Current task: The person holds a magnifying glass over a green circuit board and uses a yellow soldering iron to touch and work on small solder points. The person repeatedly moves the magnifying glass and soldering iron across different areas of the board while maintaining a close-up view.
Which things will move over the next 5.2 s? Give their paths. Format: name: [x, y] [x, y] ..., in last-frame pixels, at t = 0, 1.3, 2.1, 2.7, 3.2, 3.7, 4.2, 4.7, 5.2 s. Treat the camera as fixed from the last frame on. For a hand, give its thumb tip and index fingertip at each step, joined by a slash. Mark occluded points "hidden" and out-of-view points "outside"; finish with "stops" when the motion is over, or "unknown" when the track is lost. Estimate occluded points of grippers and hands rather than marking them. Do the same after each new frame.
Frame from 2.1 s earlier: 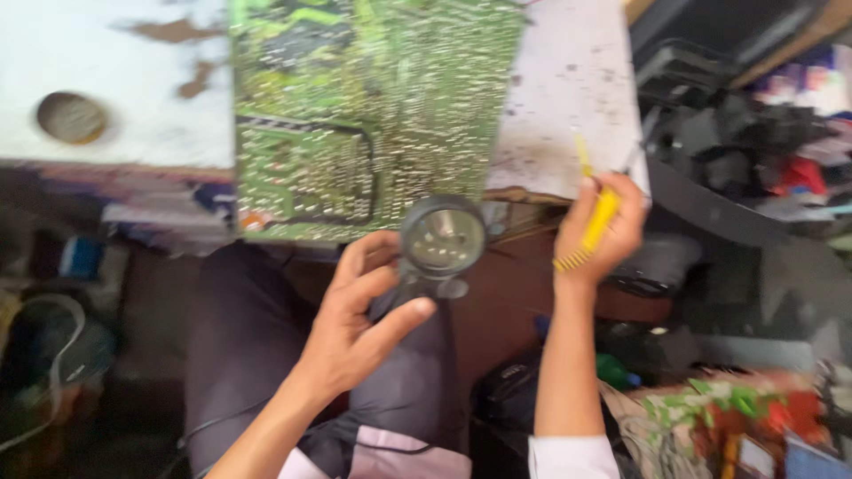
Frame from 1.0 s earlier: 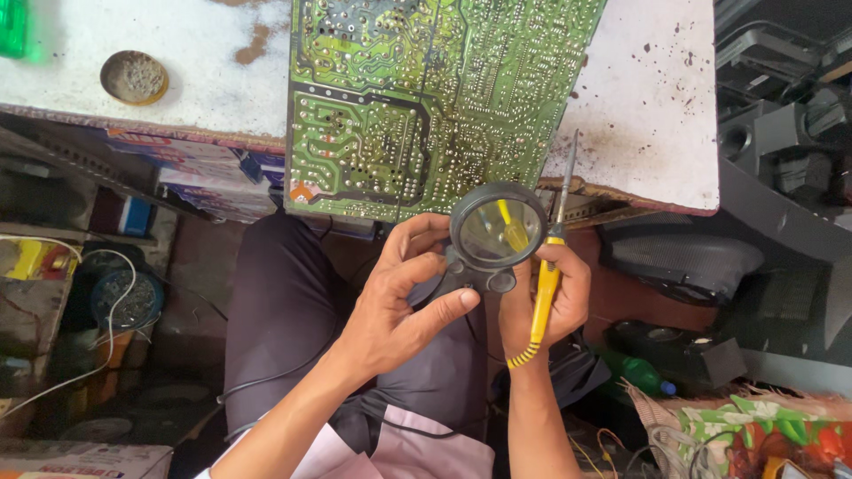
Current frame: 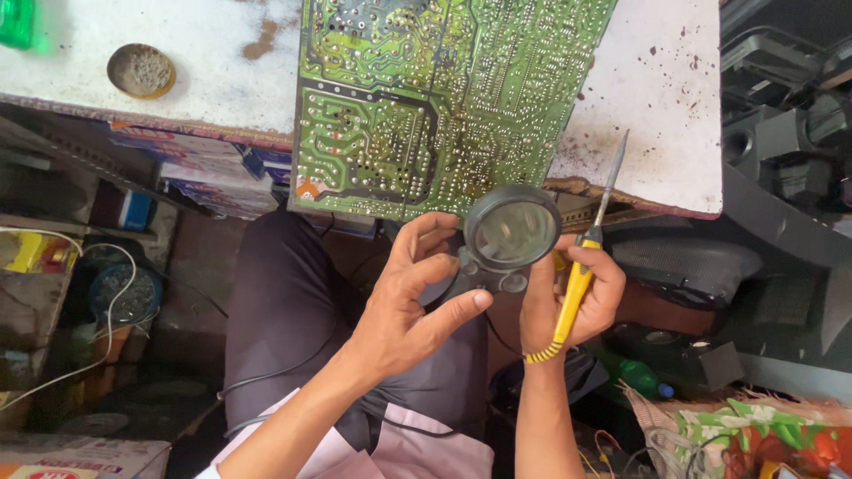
yellow soldering iron: [584, 259] [558, 259] [555, 259] [548, 260] [550, 259] [546, 259] [543, 257] [542, 259] [550, 257]
small yellow screwdriver: hidden [516, 227] [512, 226] [509, 223] [513, 223] [503, 221] [498, 218] [498, 230] [506, 222]
right hand: [538, 248]/[576, 252] [519, 252]/[551, 250] [523, 248]/[549, 249] [527, 243]/[546, 247] [527, 246]/[545, 250] [519, 245]/[541, 251] [508, 253]/[538, 252] stops

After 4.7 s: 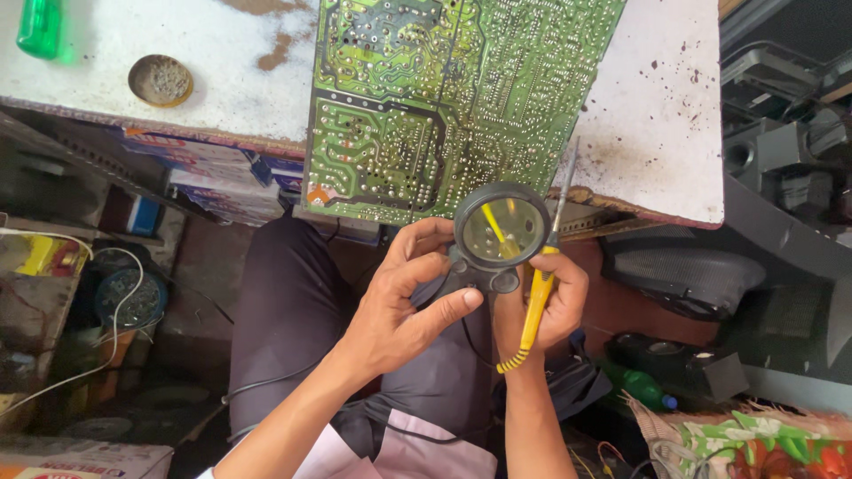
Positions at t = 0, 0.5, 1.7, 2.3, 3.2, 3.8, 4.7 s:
yellow soldering iron: [546, 266] [553, 264] [661, 215] [673, 263] [548, 325] [550, 308] [548, 308]
small yellow screwdriver: [502, 237] [510, 230] [632, 177] [627, 163] stops
right hand: [510, 259]/[541, 260] [514, 254]/[545, 259] [642, 191]/[659, 200] [677, 277]/[696, 248] [555, 333]/[562, 318] [559, 308]/[556, 298] [558, 311]/[554, 300]

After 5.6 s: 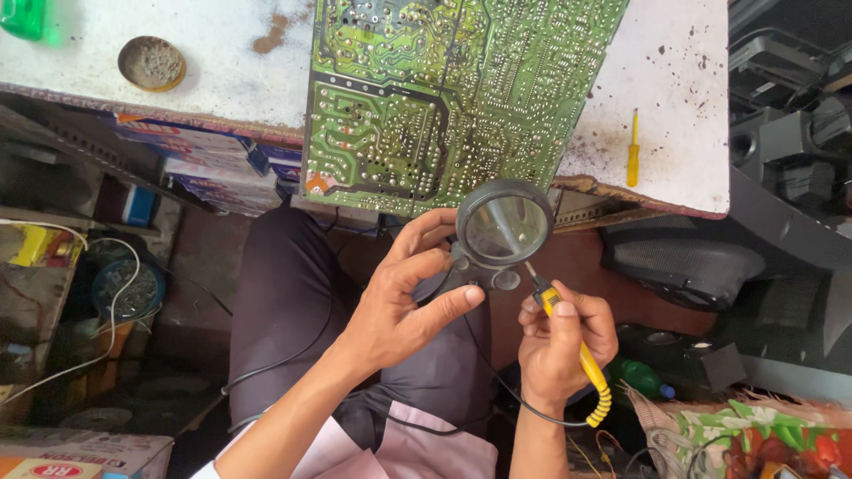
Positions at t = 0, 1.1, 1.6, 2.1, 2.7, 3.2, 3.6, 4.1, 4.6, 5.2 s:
yellow soldering iron: [551, 301] [581, 278] [578, 282] [572, 287] [581, 292] [558, 298] [556, 298] [557, 297] [556, 298] [551, 301]
right hand: [563, 305]/[558, 294] [599, 278]/[590, 266] [593, 286]/[589, 270] [584, 288]/[584, 274] [594, 296]/[593, 283] [567, 301]/[570, 287] [566, 300]/[568, 286] [566, 298]/[569, 284] [568, 299]/[570, 287] [561, 302]/[564, 288]

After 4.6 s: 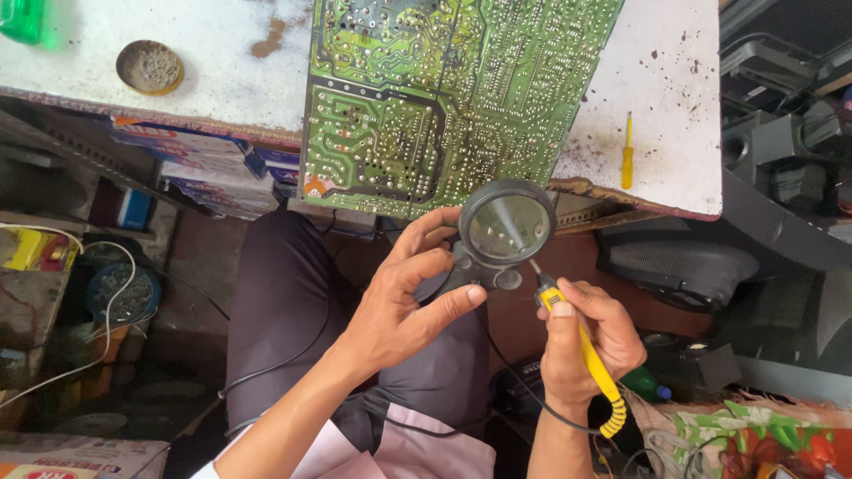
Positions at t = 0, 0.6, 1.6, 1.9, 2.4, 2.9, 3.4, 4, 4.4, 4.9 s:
right hand: [564, 300]/[566, 288] [558, 304]/[561, 289] [552, 303]/[557, 287] [554, 301]/[559, 287] [556, 306]/[560, 291] [549, 308]/[555, 292] [558, 310]/[561, 294] [546, 297]/[551, 282] stops

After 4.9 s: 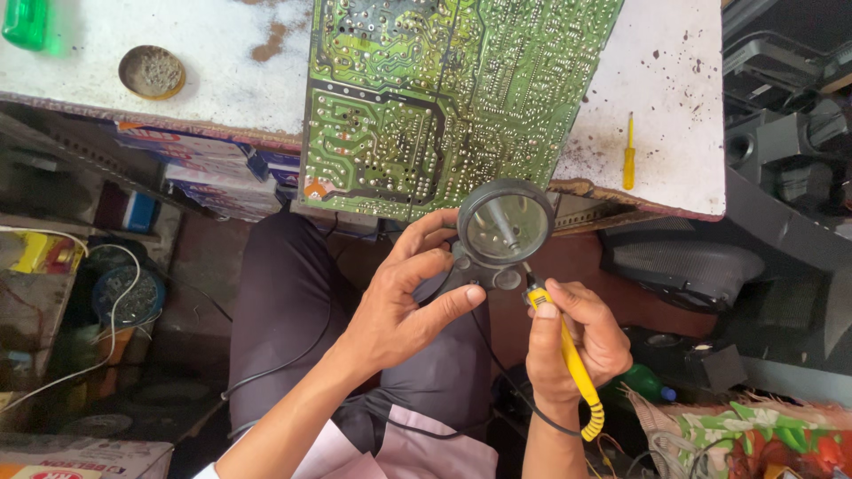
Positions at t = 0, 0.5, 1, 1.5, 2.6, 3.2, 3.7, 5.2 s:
left hand: [478, 299]/[461, 280] [479, 300]/[458, 284] [478, 301]/[460, 283] [477, 298]/[467, 273] [476, 298]/[472, 264] [476, 297]/[469, 267] stops

